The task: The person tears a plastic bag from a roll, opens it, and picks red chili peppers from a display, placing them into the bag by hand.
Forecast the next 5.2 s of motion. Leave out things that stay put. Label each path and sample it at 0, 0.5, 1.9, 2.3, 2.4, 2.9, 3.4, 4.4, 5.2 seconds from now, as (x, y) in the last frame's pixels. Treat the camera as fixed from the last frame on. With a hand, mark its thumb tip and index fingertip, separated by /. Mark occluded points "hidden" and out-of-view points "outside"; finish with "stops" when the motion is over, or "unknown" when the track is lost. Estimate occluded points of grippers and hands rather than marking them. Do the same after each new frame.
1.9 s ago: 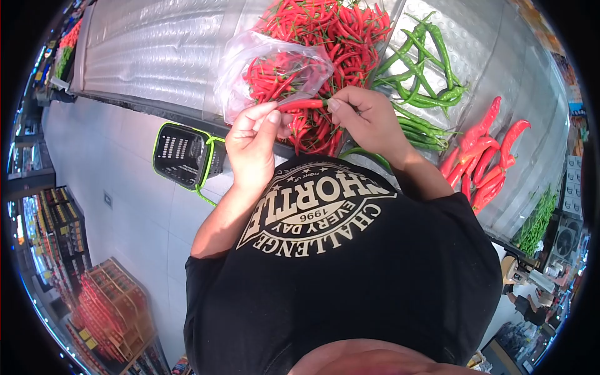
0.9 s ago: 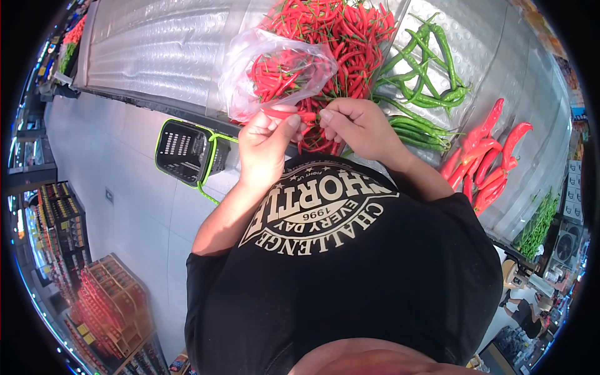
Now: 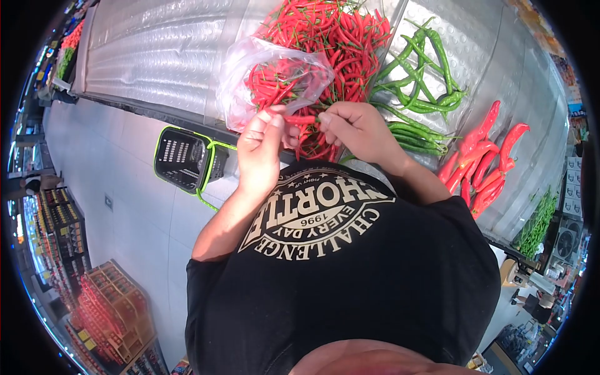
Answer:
left hand: (278, 118)/(285, 110) (271, 122)/(277, 111) (283, 126)/(289, 117) (284, 123)/(291, 114) (284, 123)/(290, 115) (292, 137)/(293, 121) (297, 140)/(282, 108) (289, 142)/(289, 127) (259, 77)/(249, 68)
right hand: (325, 118)/(325, 131) (312, 80)/(310, 62) (359, 11)/(360, 17) (362, 47)/(355, 44) (356, 51)/(350, 47) (322, 66)/(322, 48) (322, 69)/(326, 62) (328, 57)/(326, 56) (320, 36)/(315, 55)

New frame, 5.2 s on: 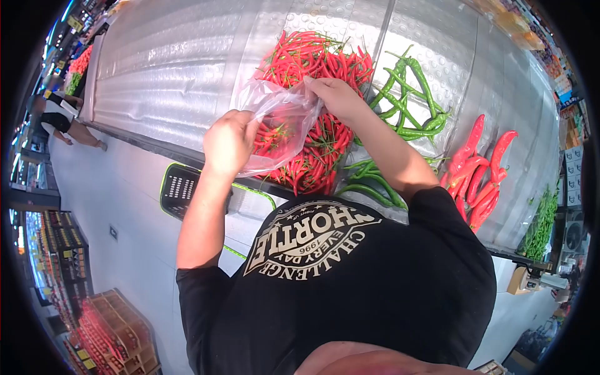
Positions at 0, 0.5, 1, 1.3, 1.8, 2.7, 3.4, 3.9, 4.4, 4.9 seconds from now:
clear plastic bag of red chilies: (274, 129) (263, 126) (260, 126) (256, 125) (253, 127) (259, 124) (261, 127) stops
left hand: (256, 121)/(247, 113) (220, 90)/(227, 108) (214, 88)/(220, 102) (204, 88)/(212, 99) (201, 95)/(205, 101) (254, 160)/(255, 159) (276, 160)/(266, 144) (271, 203)/(269, 212) (303, 226)/(294, 230) (302, 230)/(293, 234)
right hand: (307, 80)/(304, 98) (292, 96)/(294, 86) (295, 96)/(289, 99) (297, 114)/(293, 107) (304, 106)/(294, 106) (304, 110)/(303, 103) (305, 115)/(295, 110) (318, 112)/(311, 103) (298, 63)/(299, 56) (285, 79)/(291, 75)

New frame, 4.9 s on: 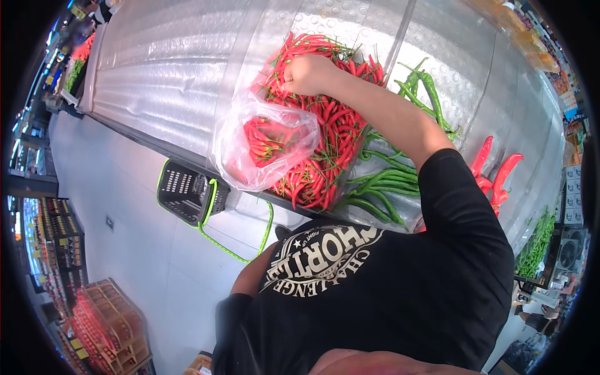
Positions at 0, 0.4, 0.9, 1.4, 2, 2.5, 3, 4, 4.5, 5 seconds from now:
small bunch of red chili peppers: hidden hidden hidden hidden (300, 138) (303, 183) (308, 177) (310, 182) stops
left hand: (298, 237)/(289, 241) (298, 237)/(288, 241) (299, 237)/(288, 240) (286, 221)/(281, 227) (293, 202)/(289, 180) (300, 189)/(306, 187) (311, 188)/(316, 188) (319, 195)/(322, 194) stops
right hand: (289, 86)/(296, 82) (298, 86)/(298, 84) (296, 83)/(299, 83) (305, 77)/(307, 75) (339, 127)/(336, 127) (328, 199)/(323, 194) (326, 200)/(324, 207) (325, 205)/(323, 217) (325, 210)/(323, 215) (329, 209)/(327, 216)

